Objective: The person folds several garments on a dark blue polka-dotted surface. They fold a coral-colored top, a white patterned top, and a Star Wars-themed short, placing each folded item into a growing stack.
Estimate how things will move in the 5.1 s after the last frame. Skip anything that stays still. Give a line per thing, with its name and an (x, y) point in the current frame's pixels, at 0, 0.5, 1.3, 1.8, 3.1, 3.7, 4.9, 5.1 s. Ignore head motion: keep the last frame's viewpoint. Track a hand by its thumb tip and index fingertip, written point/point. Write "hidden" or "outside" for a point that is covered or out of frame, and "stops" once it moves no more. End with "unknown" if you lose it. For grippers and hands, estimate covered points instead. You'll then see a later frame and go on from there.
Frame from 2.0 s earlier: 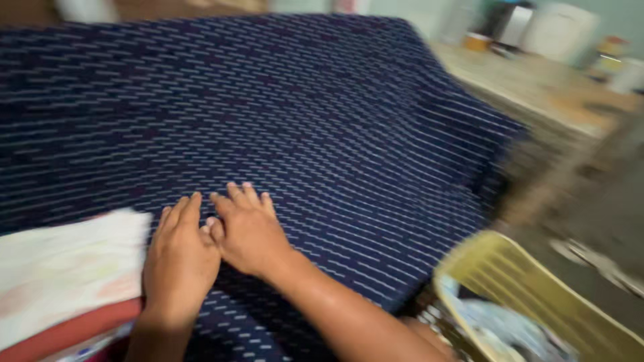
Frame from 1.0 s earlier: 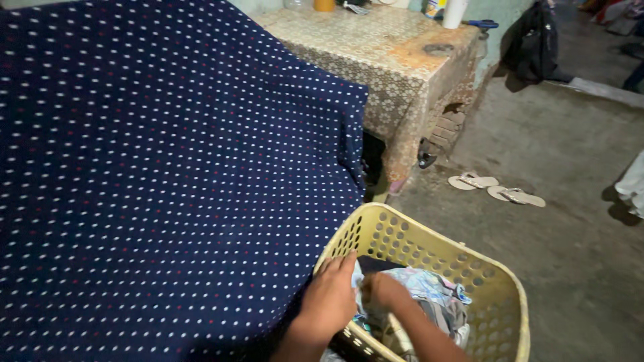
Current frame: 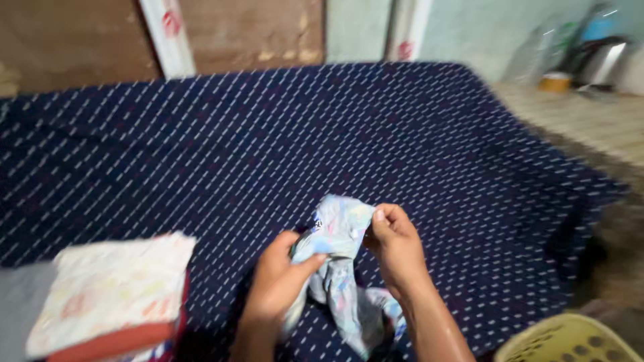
colorful Star Wars print garment: (340, 266) (297, 285) (312, 226) (297, 292) (319, 295) (312, 280) (303, 288) (322, 295)
left hand: (324, 252)/(316, 244) (297, 240)/(305, 219) (260, 240)/(269, 199) (286, 268)/(265, 222) (314, 256)/(317, 269) (276, 245)/(291, 253) (252, 264)/(273, 255) (297, 307)/(284, 279)
right hand: (375, 208)/(367, 216) (304, 267)/(311, 233) (402, 227)/(372, 210) (327, 314)/(335, 290) (335, 259)/(331, 257) (367, 232)/(360, 241) (368, 263)/(362, 232) (373, 260)/(367, 246)

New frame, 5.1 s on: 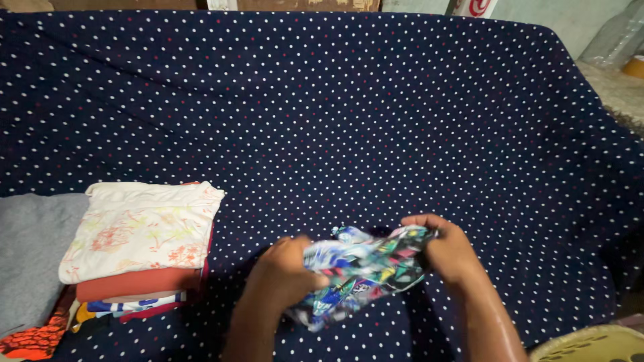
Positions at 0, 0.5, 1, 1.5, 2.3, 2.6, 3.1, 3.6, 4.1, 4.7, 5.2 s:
colorful Star Wars print garment: (354, 269) (345, 278) (342, 278) (350, 279) (362, 276) (352, 279) (349, 264) (350, 273) (350, 296) (359, 236) (344, 260)
left hand: (326, 277)/(313, 245) (350, 232)/(348, 229) (319, 225)/(328, 217) (337, 225)/(348, 222) (340, 235)/(360, 234) (350, 244)/(363, 234) (341, 231)/(343, 220) (337, 224)/(346, 223) (320, 263)/(324, 256) (336, 249)/(334, 223) (328, 232)/(345, 217)
right hand: (410, 240)/(404, 225) (372, 242)/(364, 229) (363, 262)/(370, 246) (369, 245)/(369, 236) (397, 221)/(379, 225) (384, 220)/(384, 214) (415, 204)/(406, 215) (394, 223)/(421, 194) (424, 196)/(424, 204) (363, 239)/(359, 241) (377, 215)/(348, 235)

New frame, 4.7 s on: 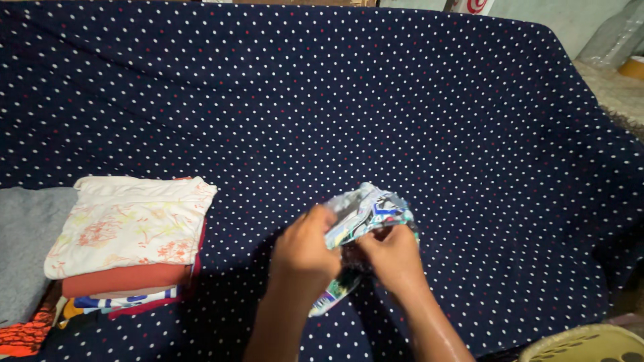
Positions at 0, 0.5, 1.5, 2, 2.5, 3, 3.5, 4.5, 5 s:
colorful Star Wars print garment: (357, 231) (343, 255) (342, 232) (342, 232) (346, 223) (339, 236) (350, 236) (309, 234) (348, 260)
left hand: (334, 245)/(332, 218) (326, 228)/(343, 212) (338, 244)/(346, 187) (327, 238)/(335, 192) (302, 223)/(302, 178) (317, 244)/(332, 182) (283, 202)/(283, 197) (238, 186)/(250, 185) (344, 232)/(345, 203)
right hand: (361, 235)/(358, 237) (376, 210)/(346, 231) (347, 238)/(339, 229) (369, 226)/(358, 212) (466, 201)/(462, 185) (360, 238)/(351, 235) (499, 185)/(500, 176) (389, 218)/(391, 215) (366, 215)/(361, 207)

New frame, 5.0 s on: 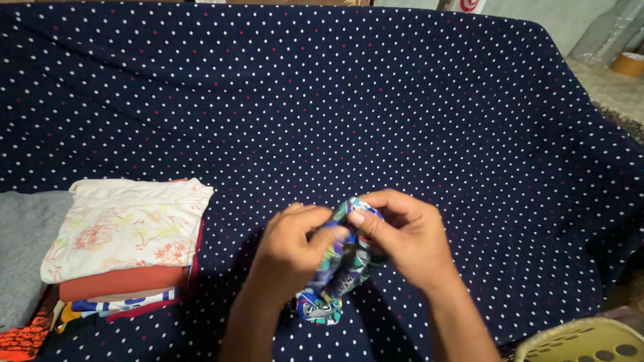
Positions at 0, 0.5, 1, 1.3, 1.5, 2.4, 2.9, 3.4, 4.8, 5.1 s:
colorful Star Wars print garment: (340, 261) (309, 241) (328, 237) (329, 232) (359, 200) (361, 250) (353, 255) (352, 204) (327, 243) (327, 246)
left hand: (336, 233)/(337, 204) (250, 182)/(257, 170) (251, 189)/(257, 173) (260, 182)/(266, 168) (281, 107)/(287, 87) (258, 213)/(252, 193) (298, 193)/(272, 183) (271, 119)/(272, 116) (266, 337)/(267, 313) (264, 331)/(260, 305)
right hand: (357, 216)/(353, 208) (372, 258)/(375, 240) (414, 213)/(417, 180) (425, 178)/(422, 183) (468, 120)/(469, 123) (276, 326)/(262, 308) (409, 183)/(425, 178) (448, 124)/(446, 124) (422, 259)/(423, 266) (416, 262)/(417, 262)

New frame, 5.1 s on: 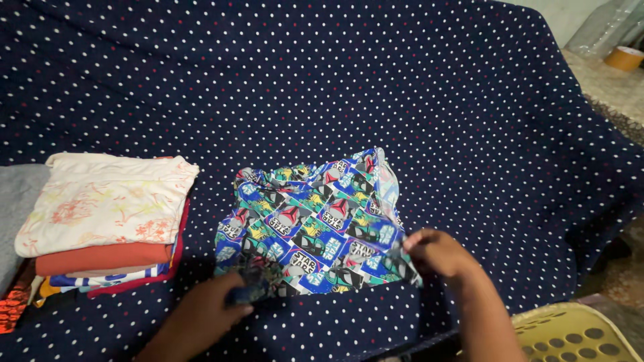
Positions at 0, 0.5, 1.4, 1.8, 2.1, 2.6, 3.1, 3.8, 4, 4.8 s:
colorful Star Wars print garment: (316, 227) (316, 226) (321, 247) (317, 246) (324, 235) (317, 245) (308, 253) (313, 246) (313, 236) (319, 220)
left hand: (249, 309)/(246, 283) (248, 311)/(245, 282) (224, 351)/(222, 318) (221, 305)/(214, 308) (227, 291)/(225, 283) (236, 314)/(234, 288) (198, 359)/(212, 322) (207, 329)/(220, 303) (214, 289)/(221, 282) (240, 230)/(203, 219)
right hand: (405, 246)/(406, 246) (433, 238)/(430, 229) (440, 283)/(433, 281) (433, 277)/(428, 275) (298, 277)/(297, 274) (250, 303)/(247, 301) (262, 352)/(257, 346) (414, 292)/(411, 287) (407, 271)/(407, 267) (403, 234)/(413, 218)

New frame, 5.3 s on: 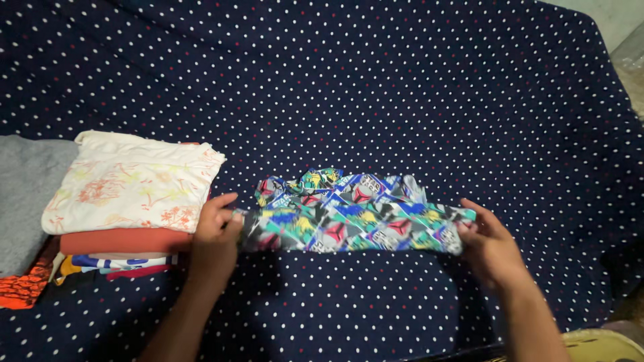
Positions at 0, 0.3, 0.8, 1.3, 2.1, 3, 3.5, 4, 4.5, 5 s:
colorful Star Wars print garment: (347, 216) (346, 249) (360, 237) (354, 241) (350, 239) (345, 237) (354, 237) (328, 249) (346, 243) (357, 234)
left hand: (239, 216)/(236, 197) (241, 259)/(232, 236) (278, 268)/(267, 228) (256, 234)/(246, 236) (261, 219)/(261, 203) (249, 242)/(246, 231) (279, 270)/(281, 241) (261, 258)/(253, 246) (268, 235)/(263, 235) (309, 263)/(290, 218)
right hand: (457, 224)/(459, 200) (454, 259)/(459, 229) (323, 275)/(326, 235) (305, 244)/(306, 243) (303, 228)/(303, 221) (313, 246)/(305, 230) (323, 265)/(303, 249) (393, 246)/(394, 235) (437, 241)/(438, 243) (352, 272)/(350, 241)

